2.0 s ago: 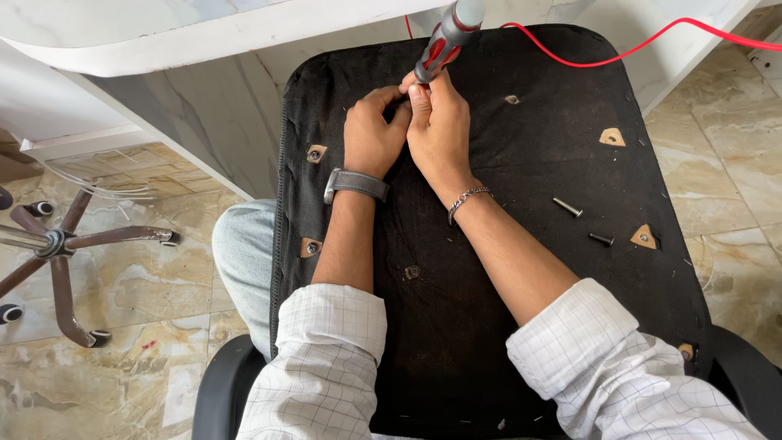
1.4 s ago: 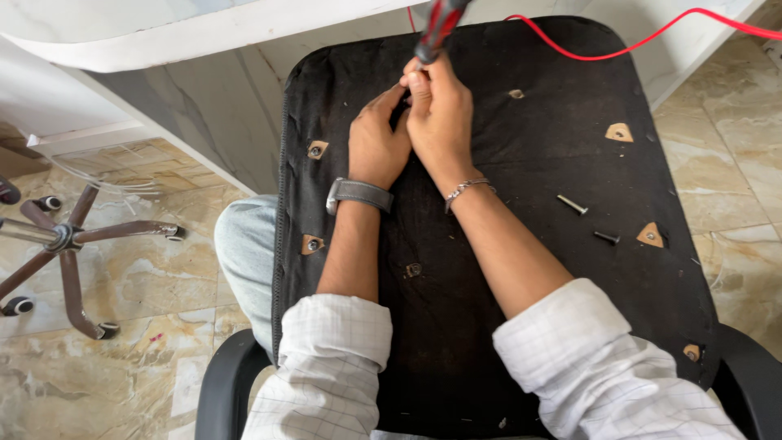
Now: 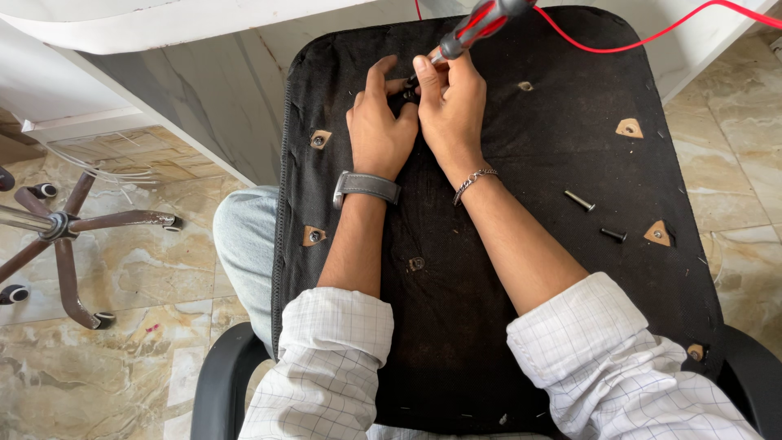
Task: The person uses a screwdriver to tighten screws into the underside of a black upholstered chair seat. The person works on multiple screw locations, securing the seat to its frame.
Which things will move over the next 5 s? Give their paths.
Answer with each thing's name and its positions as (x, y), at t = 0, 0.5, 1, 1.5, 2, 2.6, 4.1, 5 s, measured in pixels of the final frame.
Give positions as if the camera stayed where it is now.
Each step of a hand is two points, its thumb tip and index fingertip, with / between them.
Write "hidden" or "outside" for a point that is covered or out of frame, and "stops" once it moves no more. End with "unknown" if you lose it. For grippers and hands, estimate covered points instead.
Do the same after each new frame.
red and grey screwdriver: (464, 37) (449, 40) (431, 37) (429, 29) (433, 29) (430, 30) (446, 44) (441, 48)
left hand: (337, 47)/(344, 33) (327, 64)/(341, 42) (320, 76)/(327, 50) (322, 99)/(329, 62) (317, 111)/(325, 80) (334, 122)/(342, 83) (353, 51)/(348, 31) (362, 45)/(350, 33)
right hand: (485, 14)/outside (469, 23)/outside (486, 21)/outside (506, 14)/outside (482, 7)/outside (520, 30)/outside (488, 23)/outside (436, 22)/(463, 2)

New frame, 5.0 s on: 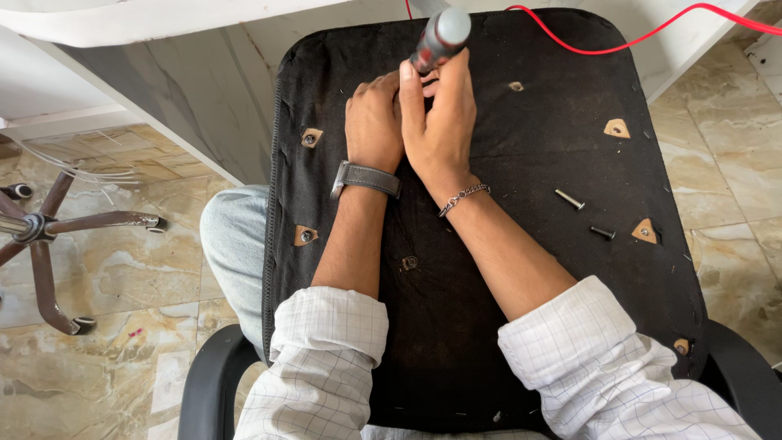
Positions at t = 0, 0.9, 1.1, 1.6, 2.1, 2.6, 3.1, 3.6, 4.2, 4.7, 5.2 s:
red and grey screwdriver: (435, 46) (413, 36) (415, 36) (449, 38) (439, 38) (430, 41) (427, 46) (420, 39) (427, 40) (435, 40) (444, 43)
left hand: (356, 41)/(343, 29) (294, 96)/(294, 57) (295, 74)/(299, 31) (306, 82)/(315, 45) (326, 52)/(324, 33) (300, 77)/(292, 48) (299, 93)/(300, 54) (302, 74)/(301, 48) (295, 72)/(295, 35) (307, 72)/(315, 48) (320, 50)/(326, 27)
right hand: (430, 20)/(458, 0) (485, 6)/outside outside outside (490, 3)/outside (471, 12)/outside (459, 8)/outside outside (475, 4)/outside (481, 10)/outside outside

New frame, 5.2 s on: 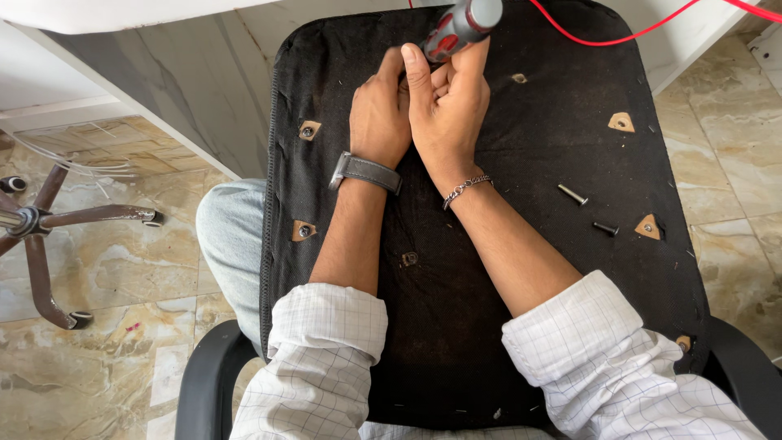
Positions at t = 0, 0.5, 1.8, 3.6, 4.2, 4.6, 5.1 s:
red and grey screwdriver: (448, 35) (446, 27) (425, 24) (435, 25) (428, 24) (425, 31) (436, 30)
left hand: (322, 40)/(328, 16) (314, 65)/(326, 42) (298, 69)/(302, 39) (316, 85)/(321, 41) (300, 58)/(293, 31) (312, 87)/(323, 49) (317, 66)/(332, 25)
right hand: outside outside (494, 1)/outside outside outside (456, 7)/outside outside

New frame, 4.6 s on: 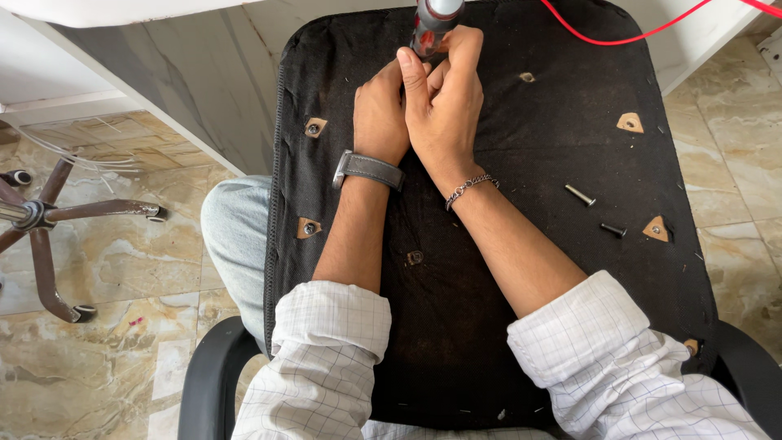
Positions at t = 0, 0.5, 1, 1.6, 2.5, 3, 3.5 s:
red and grey screwdriver: (430, 28) (441, 27) (434, 30) (425, 35) (412, 26) stops
left hand: (317, 83)/(328, 45) (321, 63)/(337, 20) (304, 70)/(305, 41) (301, 55)/(308, 13) (311, 69)/(321, 37) (309, 58)/(305, 19) (309, 80)/(321, 45)
right hand: (461, 4)/outside outside outside (508, 3)/outside outside outside outside

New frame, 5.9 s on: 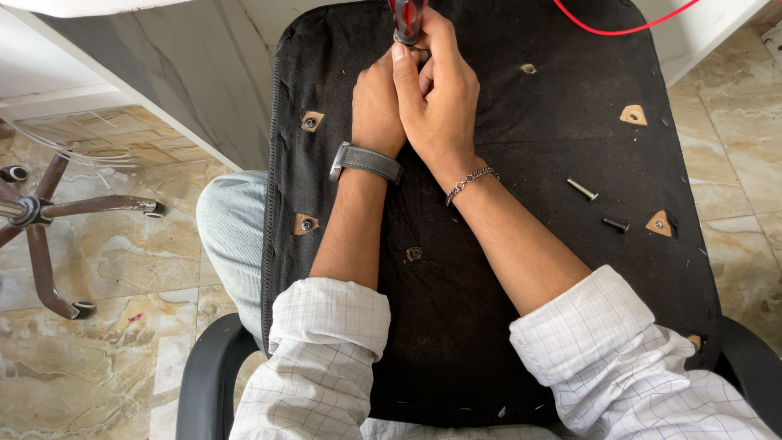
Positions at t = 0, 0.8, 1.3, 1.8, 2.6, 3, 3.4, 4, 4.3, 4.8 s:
red and grey screwdriver: (407, 22) (421, 23) (416, 23) (428, 23) (416, 18) (416, 36) (431, 34) (438, 22) (445, 20) (451, 14)
left hand: (308, 63)/(307, 36) (310, 95)/(308, 57) (315, 69)/(325, 30) (302, 44)/(308, 9) (327, 45)/(322, 24) (327, 50)/(318, 22) (347, 27)/(340, 4) (342, 35)/(319, 7) (338, 29)/(326, 10) (315, 60)/(319, 30)
right hand: outside outside outside outside outside (464, 4)/outside (454, 8)/outside (465, 4)/outside outside outside

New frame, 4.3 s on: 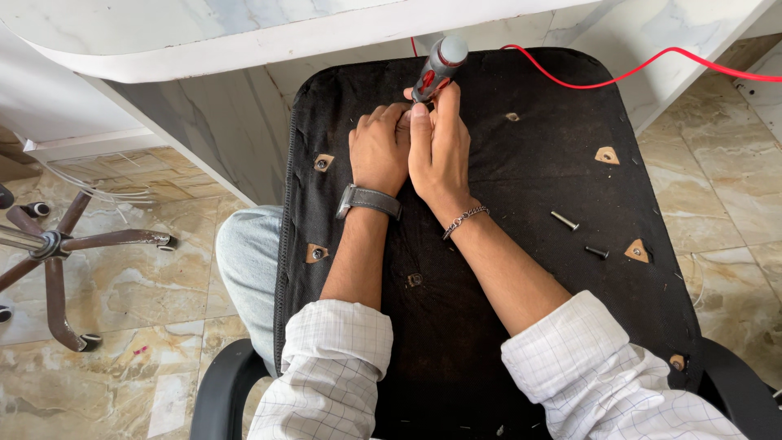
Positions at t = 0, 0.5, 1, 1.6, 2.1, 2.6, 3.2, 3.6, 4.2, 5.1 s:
red and grey screwdriver: (435, 75) (441, 69) (442, 71) (445, 76) (448, 82) (448, 83) (432, 107) (446, 75) (424, 72) (413, 63)
left hand: (341, 79)/(331, 66) (321, 106)/(325, 82) (325, 102)/(321, 81) (328, 90)/(322, 65) (327, 85)/(327, 58) (367, 80)/(362, 68) (351, 83)/(351, 70) (368, 72)/(363, 62) (362, 82)/(347, 65) (332, 94)/(335, 77)
right hand: (440, 55)/(446, 46) (485, 53)/(497, 28) (485, 51)/(494, 26) (490, 51)/(508, 23) (484, 58)/(506, 44) (454, 64)/(474, 55) (444, 66)/(454, 55) (461, 57)/(468, 46) (450, 62)/(449, 41) (440, 64)/(448, 42)

